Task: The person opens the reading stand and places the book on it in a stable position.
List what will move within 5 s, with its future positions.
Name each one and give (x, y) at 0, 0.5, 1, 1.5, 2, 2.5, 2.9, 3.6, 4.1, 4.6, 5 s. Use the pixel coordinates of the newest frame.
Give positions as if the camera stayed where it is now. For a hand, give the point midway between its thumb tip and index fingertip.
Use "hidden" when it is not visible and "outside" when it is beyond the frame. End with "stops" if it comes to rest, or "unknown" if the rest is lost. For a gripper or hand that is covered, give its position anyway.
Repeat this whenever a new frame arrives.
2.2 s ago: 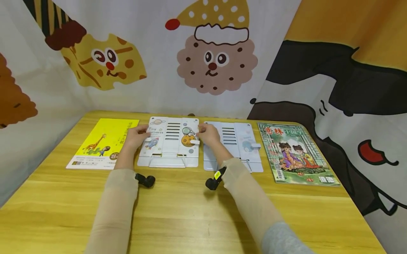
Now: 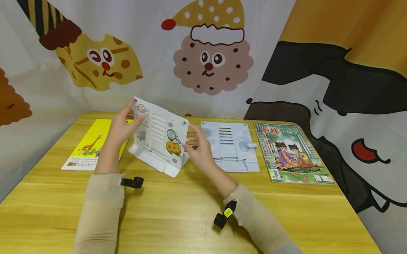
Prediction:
white reading stand with space cartoons: (159, 136) (156, 138) (152, 139) (143, 142) (144, 140) (143, 139) (143, 140) (145, 139) (152, 142) (158, 145) (159, 145)
left hand: (139, 106) (140, 102) (146, 107) (136, 110) (136, 110) (135, 110) (137, 110) (142, 109) (158, 115) (171, 120) (172, 120)
right hand: (186, 135) (171, 145) (162, 148) (147, 158) (167, 146) (176, 162) (176, 164) (176, 160) (173, 161) stops

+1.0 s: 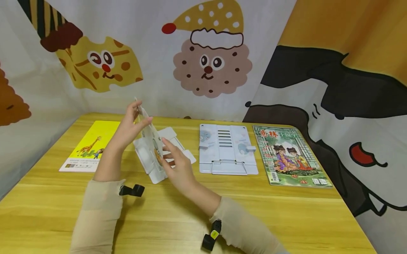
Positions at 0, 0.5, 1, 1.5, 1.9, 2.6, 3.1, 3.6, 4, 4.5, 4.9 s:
white reading stand with space cartoons: (151, 141) (142, 143) (143, 141) (142, 141) (142, 141) (145, 141) (151, 144) (157, 147) stops
left hand: (146, 109) (135, 112) (136, 112) (135, 112) (137, 112) (142, 111) (157, 117) (170, 122) (171, 122) (170, 108) (177, 106)
right hand: (161, 150) (146, 160) (167, 148) (175, 164) (174, 166) (175, 162) (172, 163) (171, 163) (172, 163) (170, 156) (153, 164)

